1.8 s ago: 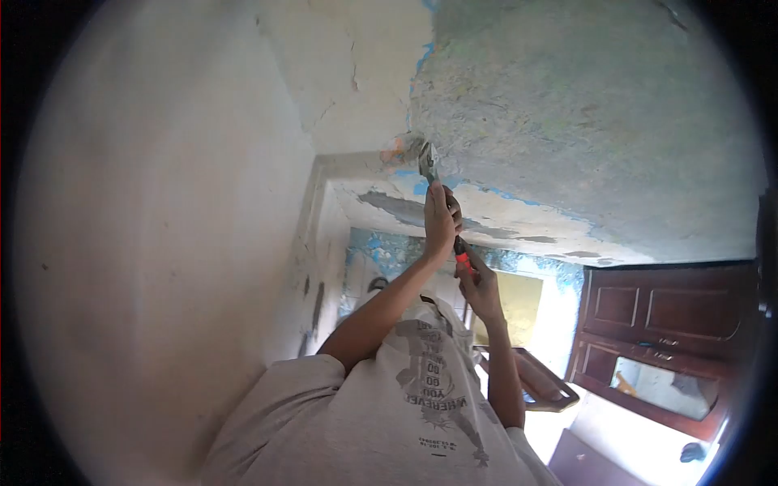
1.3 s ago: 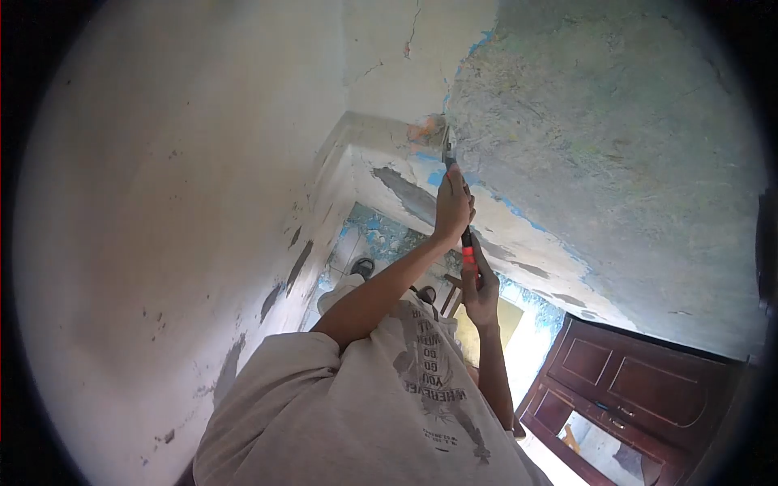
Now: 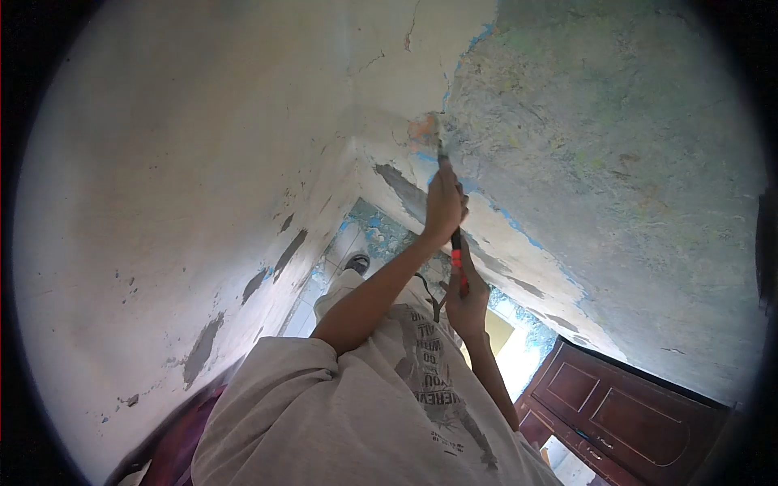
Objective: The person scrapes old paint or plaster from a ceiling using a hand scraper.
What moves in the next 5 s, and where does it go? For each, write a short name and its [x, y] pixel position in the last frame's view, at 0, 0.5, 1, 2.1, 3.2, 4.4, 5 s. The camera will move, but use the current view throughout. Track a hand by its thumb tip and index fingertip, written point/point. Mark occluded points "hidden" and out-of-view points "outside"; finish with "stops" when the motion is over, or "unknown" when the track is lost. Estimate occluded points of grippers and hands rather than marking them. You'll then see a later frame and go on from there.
long scraper with red and black handle: [453, 222] [446, 219] [453, 225] [459, 223] [451, 214] [454, 195] [454, 201]
left hand: [445, 159]/[454, 185] [434, 155]/[444, 181] [446, 160]/[453, 187] [452, 164]/[462, 185] [446, 161]/[454, 181] [450, 153]/[460, 168] [459, 152]/[461, 164]
right hand: [454, 271]/[464, 244] [448, 267]/[457, 237] [453, 272]/[462, 244] [461, 276]/[474, 241] [455, 269]/[466, 235] [473, 241]/[451, 246] [472, 257]/[442, 260]

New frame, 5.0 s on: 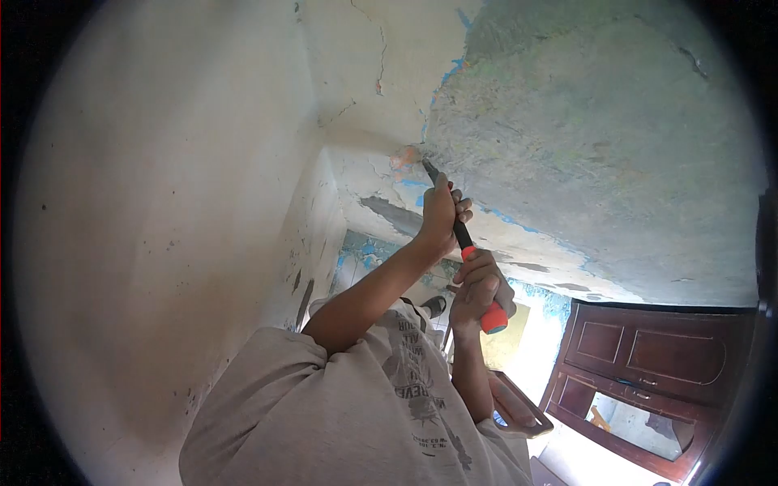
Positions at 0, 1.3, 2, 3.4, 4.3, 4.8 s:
long scraper with red and black handle: [458, 226] [451, 224] [452, 218] [456, 241] stops
left hand: [446, 176]/[450, 186] [438, 169]/[445, 185] [439, 170]/[445, 183] [435, 185]/[451, 202] [436, 183]/[452, 197] [434, 182]/[444, 199]
right hand: [495, 277]/[468, 284] [476, 260]/[456, 277] [479, 254]/[459, 272] [467, 295]/[468, 257] [481, 287]/[480, 250] [477, 284]/[473, 249]

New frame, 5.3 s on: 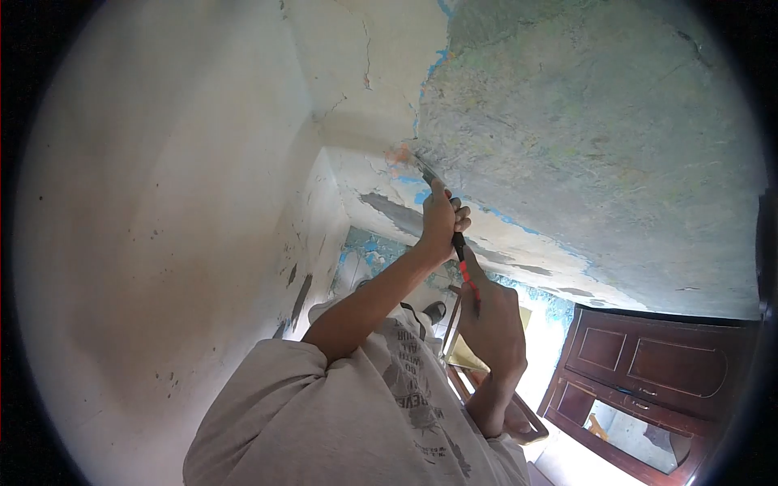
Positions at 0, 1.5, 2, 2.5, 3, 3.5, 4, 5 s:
long scraper with red and black handle: [457, 238] [449, 236] [444, 234] [445, 233] [441, 233] [445, 235] [442, 234] [433, 234]
left hand: [433, 179]/[447, 196] [432, 182]/[441, 200] [427, 184]/[438, 201] [428, 186]/[437, 202] stops
right hand: [469, 285]/[468, 247] [460, 278]/[461, 244] [453, 276]/[455, 241] [459, 276]/[460, 243] [452, 272]/[453, 239] [450, 275]/[453, 241] [447, 279]/[452, 245] [439, 267]/[442, 235]

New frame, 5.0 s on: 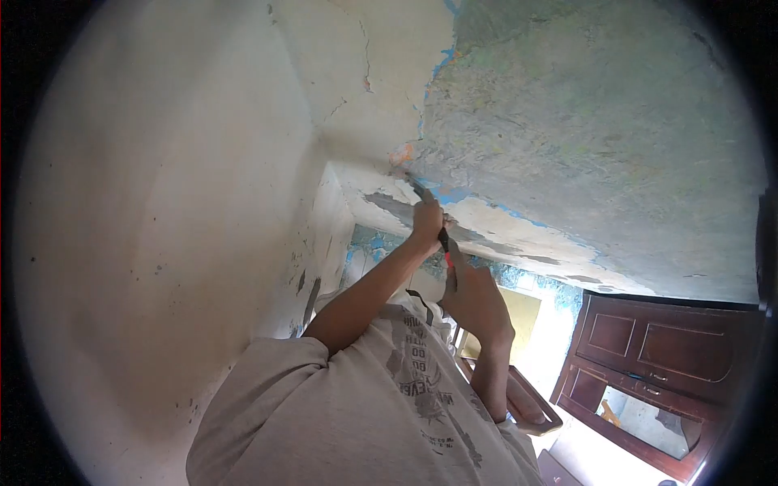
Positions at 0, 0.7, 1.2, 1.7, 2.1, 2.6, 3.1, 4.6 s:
long scraper with red and black handle: [442, 236] [452, 231] [450, 235] [447, 234] [454, 234] stops
right hand: [451, 272]/[453, 238] [469, 280]/[471, 243] [459, 284]/[464, 246] [456, 285]/[460, 247] [462, 288]/[469, 250] [459, 287]/[465, 249] [489, 298]/[493, 271] [470, 308]/[475, 265]

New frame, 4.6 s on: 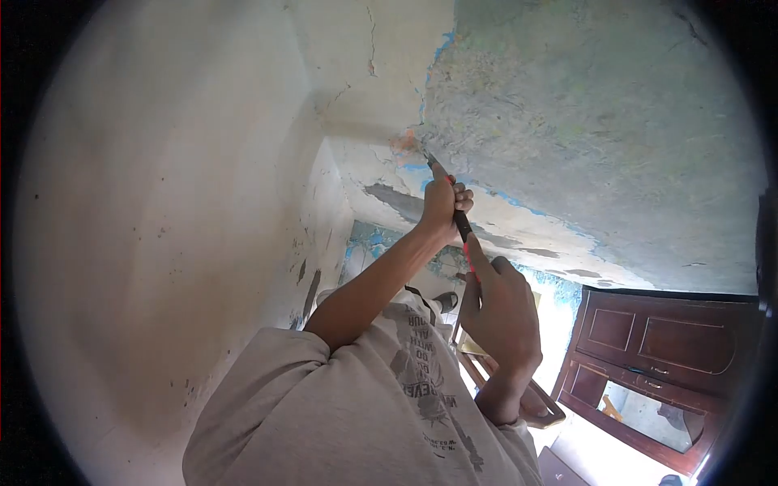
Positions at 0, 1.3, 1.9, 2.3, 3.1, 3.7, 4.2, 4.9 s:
long scraper with red and black handle: [459, 219] [458, 217] [444, 215] [458, 215] [451, 213] [458, 216] [445, 211] [459, 212]
right hand: [475, 284]/[478, 241] [476, 278]/[474, 237] [461, 267]/[459, 229] [472, 278]/[475, 234] [469, 276]/[470, 234] [471, 285]/[475, 239] [465, 261]/[460, 226] [479, 275]/[479, 231]

